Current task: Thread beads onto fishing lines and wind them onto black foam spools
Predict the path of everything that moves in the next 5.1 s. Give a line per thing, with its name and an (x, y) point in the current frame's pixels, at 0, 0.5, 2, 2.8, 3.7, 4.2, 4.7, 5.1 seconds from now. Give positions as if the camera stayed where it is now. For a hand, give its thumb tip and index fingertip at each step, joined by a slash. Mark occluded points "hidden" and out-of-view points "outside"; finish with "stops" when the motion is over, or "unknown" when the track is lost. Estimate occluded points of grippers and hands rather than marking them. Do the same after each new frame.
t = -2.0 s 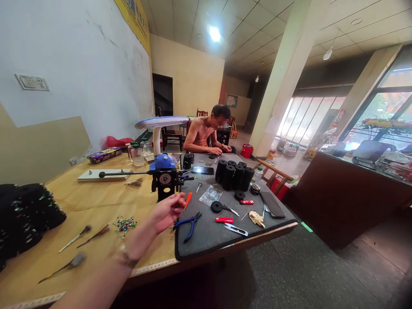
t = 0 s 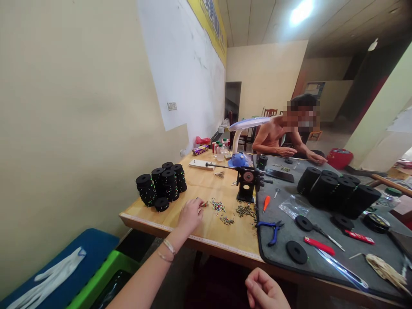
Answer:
bead bunch with orange stem: (203, 204) hidden (241, 288) (233, 281) (237, 289) (238, 297) (229, 277) (221, 270)
left hand: (201, 210)/(204, 205) (207, 198)/(208, 195) (253, 293)/(245, 296) (249, 286)/(244, 292) (251, 295)/(249, 301) (250, 301)/(248, 305) (247, 281)/(244, 291) (233, 266)/(233, 268)
right hand: (248, 277)/(251, 289) (249, 281)/(252, 293) (248, 285)/(253, 298) (245, 293)/(250, 308) (254, 285)/(256, 296) (253, 285)/(258, 298) (244, 299)/outside (253, 304)/outside

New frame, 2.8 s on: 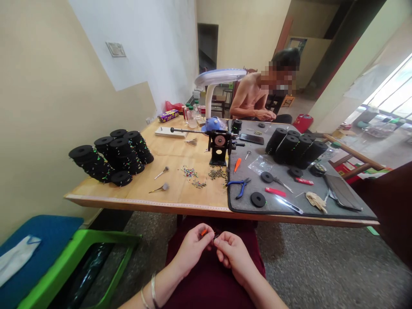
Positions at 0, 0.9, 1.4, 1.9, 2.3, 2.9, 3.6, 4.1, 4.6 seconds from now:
bead bunch with orange stem: (204, 231) (208, 235) (209, 240) (201, 229) (193, 225) (197, 231) (195, 221) (184, 186) (184, 188)
left hand: (217, 232)/(212, 237) (218, 237)/(216, 242) (218, 241)/(216, 244) (215, 229)/(213, 236) (203, 221)/(204, 222) (213, 231)/(210, 237) (203, 220)/(204, 223) (179, 184)/(178, 176) (164, 171)/(166, 166)
right hand: (213, 237)/(218, 245) (221, 230)/(224, 236) (221, 230)/(225, 238) (213, 242)/(218, 246) (220, 242)/(224, 245) (215, 239)/(219, 245) (208, 235)/(214, 240) (222, 228)/(224, 235) (219, 230)/(222, 236)

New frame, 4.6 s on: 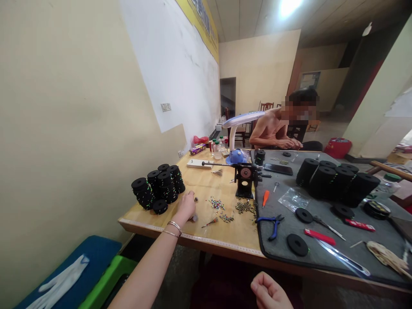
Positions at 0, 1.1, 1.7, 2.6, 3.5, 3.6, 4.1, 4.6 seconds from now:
gray bead bunch with white stem: (195, 200) (244, 286) (239, 284) (234, 279) (239, 285) (238, 285) (234, 275) (222, 276)
left hand: (194, 201)/(196, 196) (251, 286)/(243, 293) (250, 283)/(245, 289) (245, 280)/(241, 285) (248, 291)/(247, 298) (249, 291)/(247, 299) (243, 276)/(245, 283) (233, 274)/(234, 279)
right hand: (253, 280)/(256, 291) (246, 278)/(252, 291) (249, 281)/(253, 296) (247, 287)/(253, 301) (251, 280)/(256, 293) (250, 280)/(255, 294) (247, 300)/(251, 306) (251, 286)/(255, 297)

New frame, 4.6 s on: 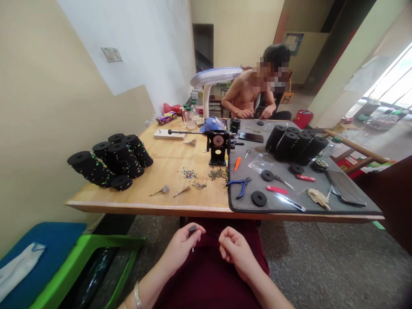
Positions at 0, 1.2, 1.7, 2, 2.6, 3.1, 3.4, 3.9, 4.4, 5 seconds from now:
gray bead bunch with white stem: (192, 233) (172, 176) (174, 180) stops
left hand: (203, 230)/(205, 233) (171, 177)/(175, 179) (205, 177)/(203, 179) (210, 176)/(207, 178) (213, 236)/(208, 236) stops
right hand: (219, 235)/(222, 241) (220, 222)/(224, 230) (223, 223)/(225, 231) (227, 224)/(229, 232) (213, 240)/(218, 248) (211, 242)/(216, 246) (211, 242)/(216, 246) (211, 244)/(216, 246) (211, 243)/(216, 245) (211, 239)/(216, 244)

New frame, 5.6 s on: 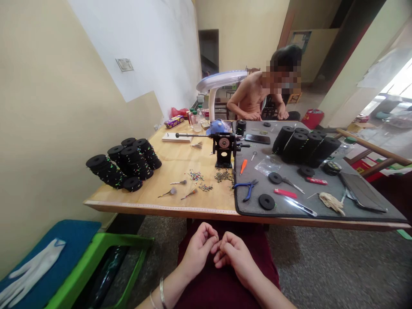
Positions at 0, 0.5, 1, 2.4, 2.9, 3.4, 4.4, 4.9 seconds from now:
left hand: (217, 236)/(213, 236) (217, 238)/(215, 239) (217, 236)/(213, 236) (215, 238)/(215, 238) (214, 242)/(218, 246) (216, 235)/(215, 241) (217, 232)/(214, 242) (213, 236)/(212, 246)
right hand: (218, 246)/(223, 247) (218, 244)/(223, 247) (219, 245)/(224, 248) (218, 242)/(223, 247) (218, 242)/(220, 250) (220, 244)/(218, 251) (252, 233)/(246, 229) (214, 244)/(219, 253)

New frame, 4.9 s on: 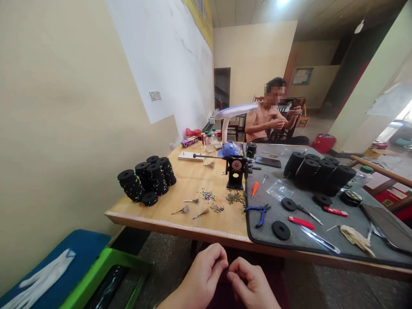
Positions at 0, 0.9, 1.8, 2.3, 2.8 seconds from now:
gray bead bunch with white stem: (192, 200) (204, 211) (227, 272) (229, 272) (225, 269)
left hand: (227, 262)/(226, 274) (207, 214)/(206, 212) (233, 270)/(229, 274) (235, 271)/(231, 276) (234, 267)/(229, 272)
right hand: (227, 273)/(232, 285) (240, 258)/(242, 268) (235, 261)/(237, 271) (232, 261)/(236, 272) (233, 263)/(238, 276)

